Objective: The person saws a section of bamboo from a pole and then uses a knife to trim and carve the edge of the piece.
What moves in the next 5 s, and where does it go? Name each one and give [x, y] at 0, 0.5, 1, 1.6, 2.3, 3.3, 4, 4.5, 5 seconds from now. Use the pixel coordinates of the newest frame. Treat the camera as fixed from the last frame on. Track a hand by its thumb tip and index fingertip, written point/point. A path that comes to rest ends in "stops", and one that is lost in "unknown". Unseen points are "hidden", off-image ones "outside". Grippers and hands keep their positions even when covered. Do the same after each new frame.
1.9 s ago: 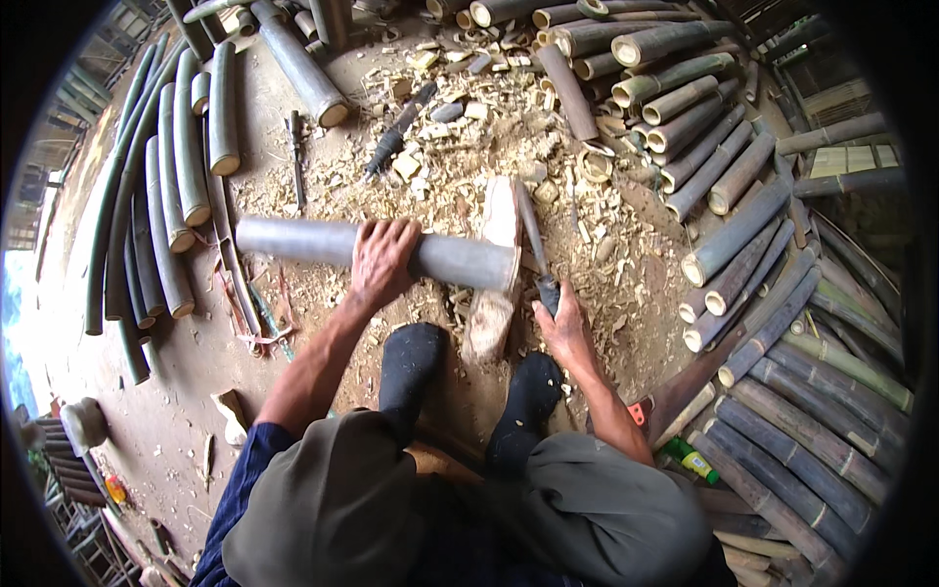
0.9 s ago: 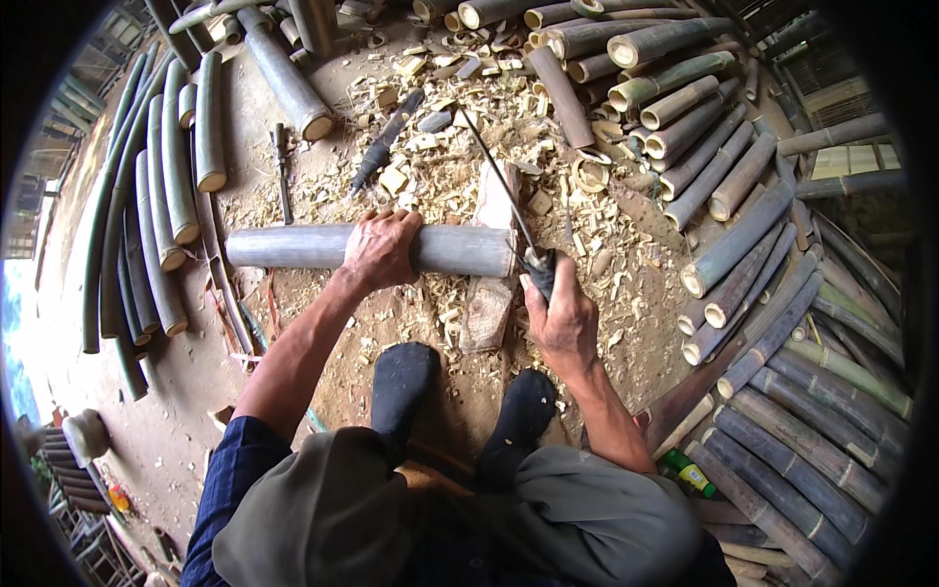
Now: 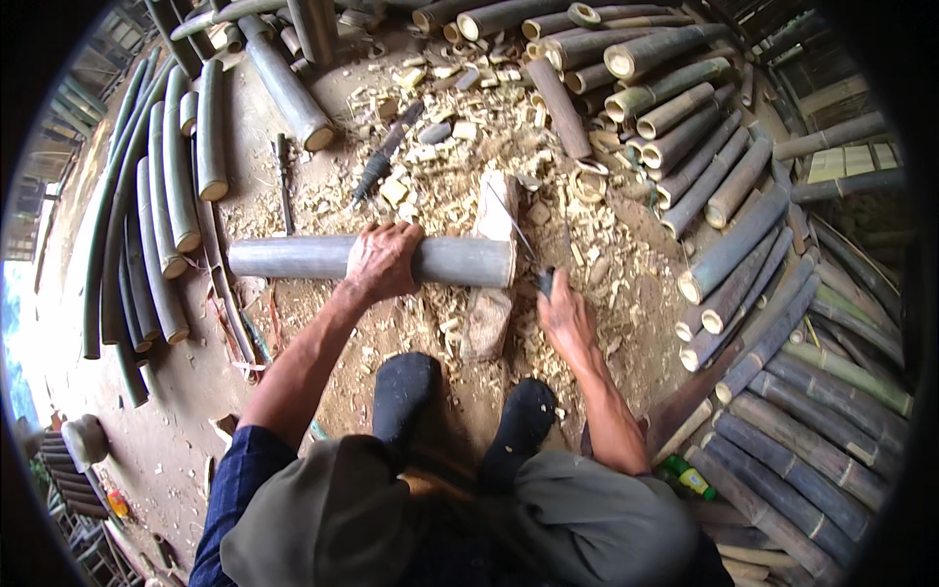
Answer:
long knife with black wrapped handle: [527, 245] [521, 241] [518, 228] [508, 237] [520, 248] [514, 232] [514, 247] [519, 251] [519, 243]

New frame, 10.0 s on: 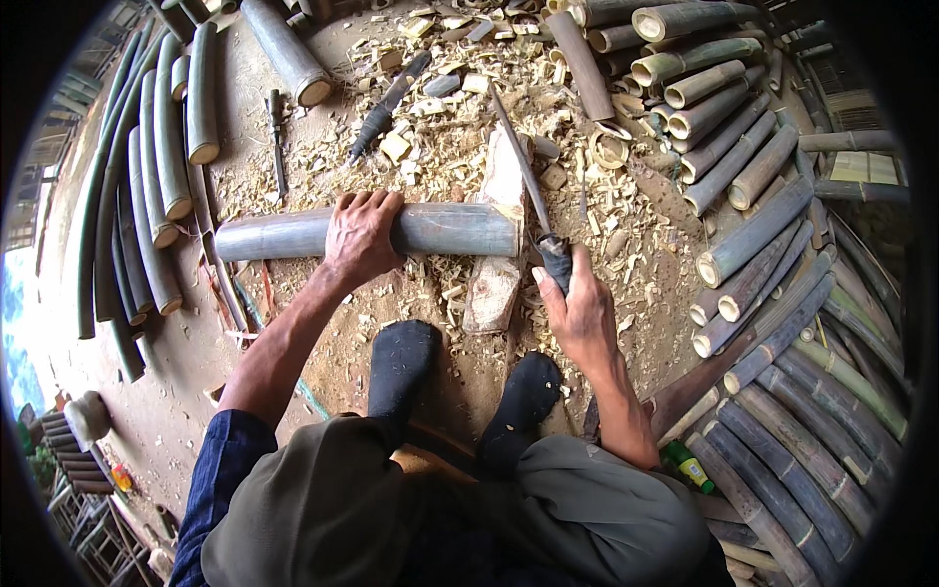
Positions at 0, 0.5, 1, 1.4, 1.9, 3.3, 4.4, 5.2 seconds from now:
grey bamboo section: [368, 229] [370, 230] [370, 229] [366, 231] [370, 230] [256, 192] [235, 132] [235, 132]
long knife with black wrapped handle: [536, 197] [549, 195] [552, 192] [532, 190] [537, 217] [654, 291] [664, 287] [665, 294]
left hand: [412, 250]/[399, 209] [409, 253]/[399, 204] [411, 246]/[399, 202] [408, 250]/[396, 202] [403, 239]/[396, 199] [296, 169]/[271, 190] [459, 374]/[456, 367] [256, 224]/[253, 220]
right hand: [541, 270]/[562, 260] [542, 266]/[565, 252] [542, 269]/[559, 257] [536, 262]/[558, 247] [532, 265]/[551, 259] [628, 333]/[647, 319] [627, 321]/[636, 324] [730, 246]/[708, 251]

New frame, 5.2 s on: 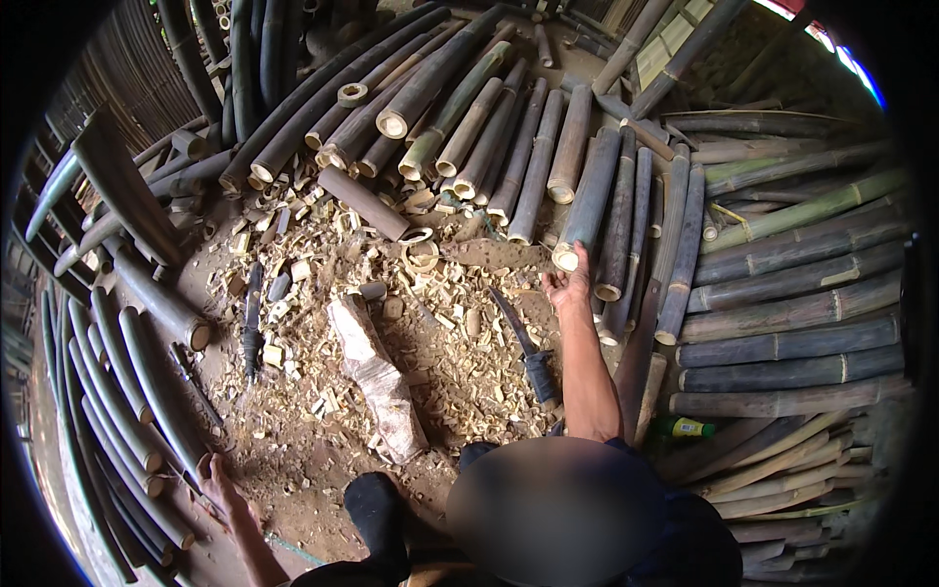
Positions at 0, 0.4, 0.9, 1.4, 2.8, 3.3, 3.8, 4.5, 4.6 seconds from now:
grey bamboo section: [590, 197] [576, 198] [364, 377] [312, 376] [313, 417] stops
long knife with black wrapped handle: [525, 343] [525, 343] [525, 343] [525, 343] [428, 368] [410, 372] [416, 368] stops
pale wooden chopping block: [376, 377] [376, 377] [376, 377] [380, 384] [398, 377] stops
left hand: [215, 455]/[211, 452] [238, 401]/[213, 370] [310, 376]/[289, 331] [299, 408]/[289, 360] [342, 433]/[335, 399] [340, 434]/[333, 402] [344, 428]/[336, 397] [337, 423]/[331, 397] [342, 421]/[336, 394]
right hand: [577, 240]/[567, 256] [574, 303]/[568, 309] [562, 341]/[514, 400] [391, 438]/[421, 374] [465, 417]/[471, 387] [445, 417]/[453, 391] [452, 402]/[459, 388] [447, 413]/[458, 396] [458, 406]/[465, 393]

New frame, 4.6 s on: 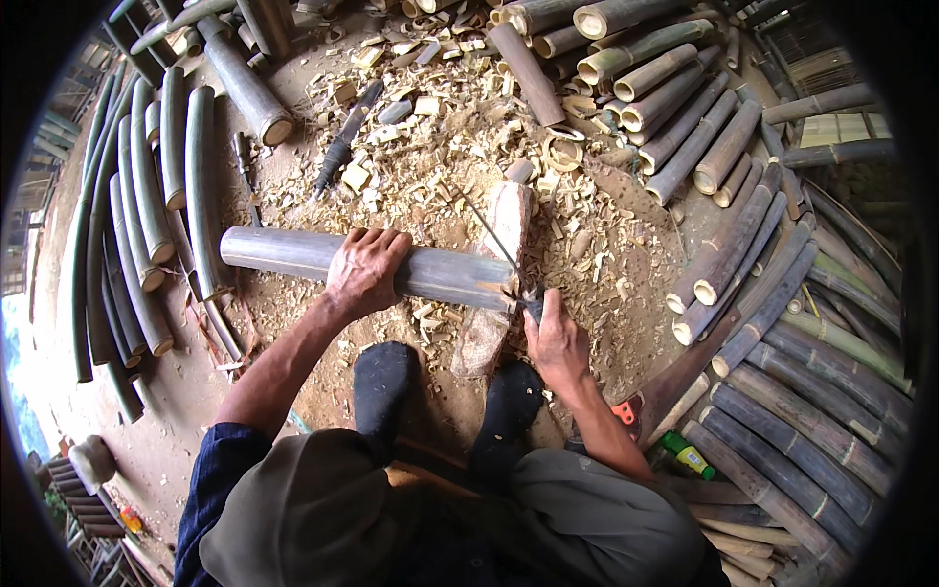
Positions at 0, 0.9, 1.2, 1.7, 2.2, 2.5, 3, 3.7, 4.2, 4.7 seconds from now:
long knife with black wrapped handle: [511, 261] [518, 263] [513, 264] [531, 263] [518, 251] [515, 255] [531, 275] [529, 240] [540, 258] [517, 254]

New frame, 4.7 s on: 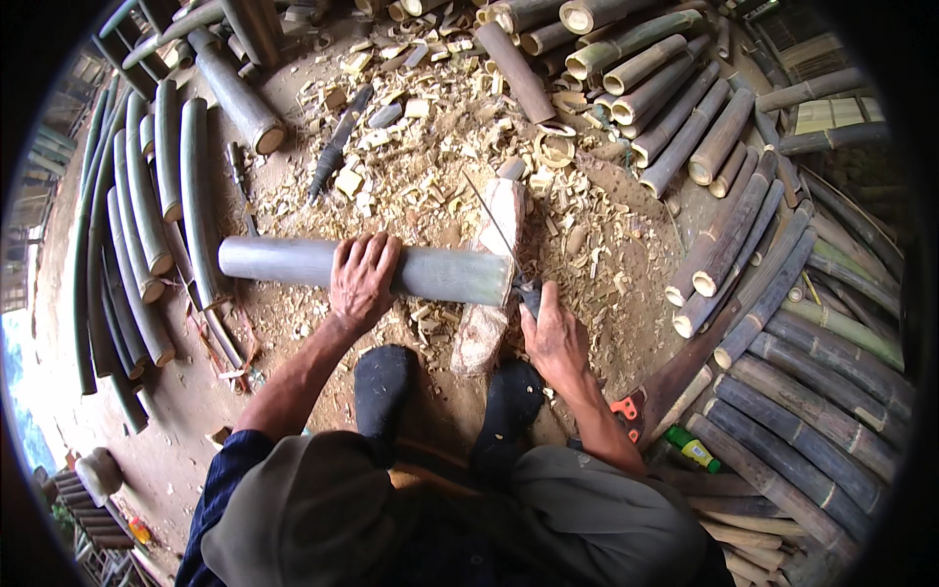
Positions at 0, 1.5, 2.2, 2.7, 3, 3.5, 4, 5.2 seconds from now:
long knife with black wrapped handle: [511, 251] [536, 256] [517, 246] [524, 233] [522, 255] [517, 242] [516, 237] [522, 259]
left hand: [395, 273]/[395, 235] [388, 280]/[388, 235] [381, 291]/[383, 256] [384, 284]/[384, 248] [383, 280]/[386, 246] [388, 281]/[388, 238] [382, 277]/[379, 240] [387, 283]/[378, 243]

